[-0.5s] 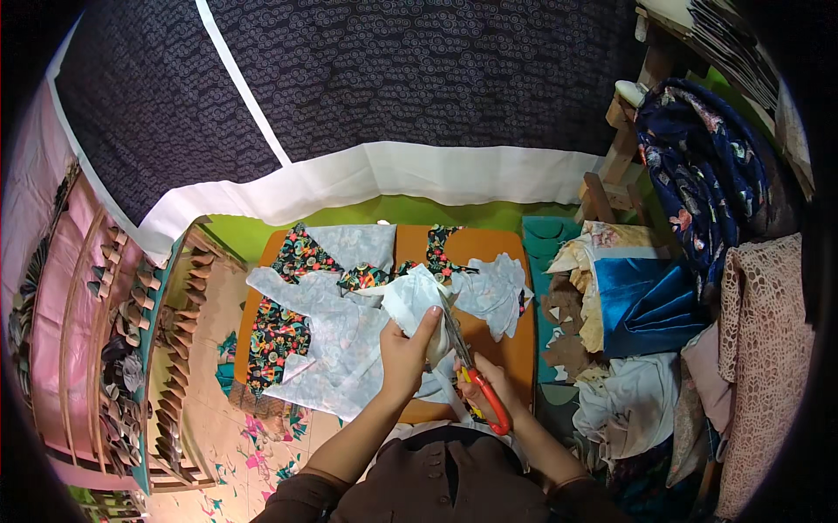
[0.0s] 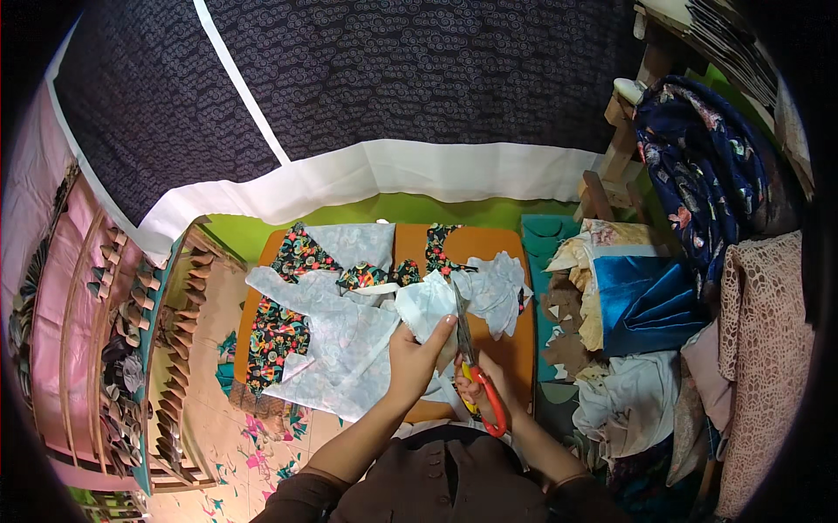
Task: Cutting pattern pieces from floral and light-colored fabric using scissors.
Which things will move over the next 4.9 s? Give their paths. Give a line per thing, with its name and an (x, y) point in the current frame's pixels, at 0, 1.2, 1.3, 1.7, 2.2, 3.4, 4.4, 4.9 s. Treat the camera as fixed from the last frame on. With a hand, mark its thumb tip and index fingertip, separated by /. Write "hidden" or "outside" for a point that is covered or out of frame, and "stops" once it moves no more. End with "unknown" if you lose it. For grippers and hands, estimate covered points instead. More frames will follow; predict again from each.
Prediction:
pale blue fabric piece: (426, 306) (420, 310) (419, 308) (428, 312) (424, 313) (427, 326) (431, 333) (428, 336)
left hand: (449, 320)/(447, 319) (446, 315)/(440, 307) (445, 314)/(438, 308) (456, 321)/(451, 312) (446, 312)/(441, 318) (440, 320)/(438, 327) (440, 327)/(435, 337) (437, 329)/(435, 337)
right hand: (467, 383)/(455, 364) (468, 384)/(462, 366) (464, 385)/(462, 365) (465, 386)/(464, 361) (464, 388)/(467, 367) (466, 390)/(468, 374) (476, 397)/(473, 378) (478, 395)/(474, 378)

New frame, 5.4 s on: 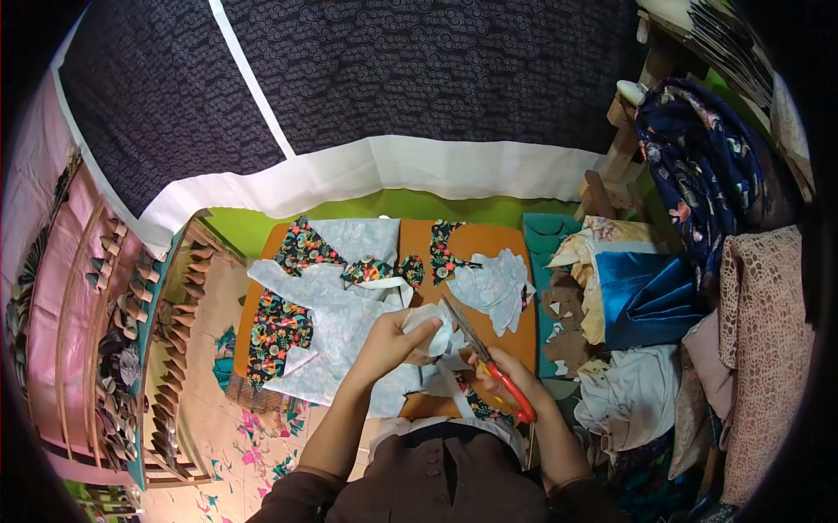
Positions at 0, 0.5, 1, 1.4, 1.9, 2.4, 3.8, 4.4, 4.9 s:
scissors with red and yellow handles: (490, 365) (461, 332) (462, 304) (433, 304) (417, 300) (383, 357) (365, 360) (366, 358) (371, 357)
pale blue fabric piece: (431, 328) (405, 315) (407, 328) (400, 353) (379, 313) (355, 295) (345, 295) stops
left hand: (436, 320)/(436, 332) (382, 296)/(411, 290) (382, 319)/(385, 305) (384, 368)/(388, 358) (358, 315)/(357, 324) (347, 297)/(347, 303) (350, 315)/(339, 316) (352, 318)/(341, 316) (355, 326)/(335, 319)
right hand: (474, 383)/(472, 365) (447, 334)/(449, 332) (443, 318)/(452, 303) (417, 321)/(423, 303) (399, 300)/(412, 302) (371, 364)/(375, 351) (358, 370)/(360, 359) (362, 365)/(363, 362) (365, 362)/(367, 359)

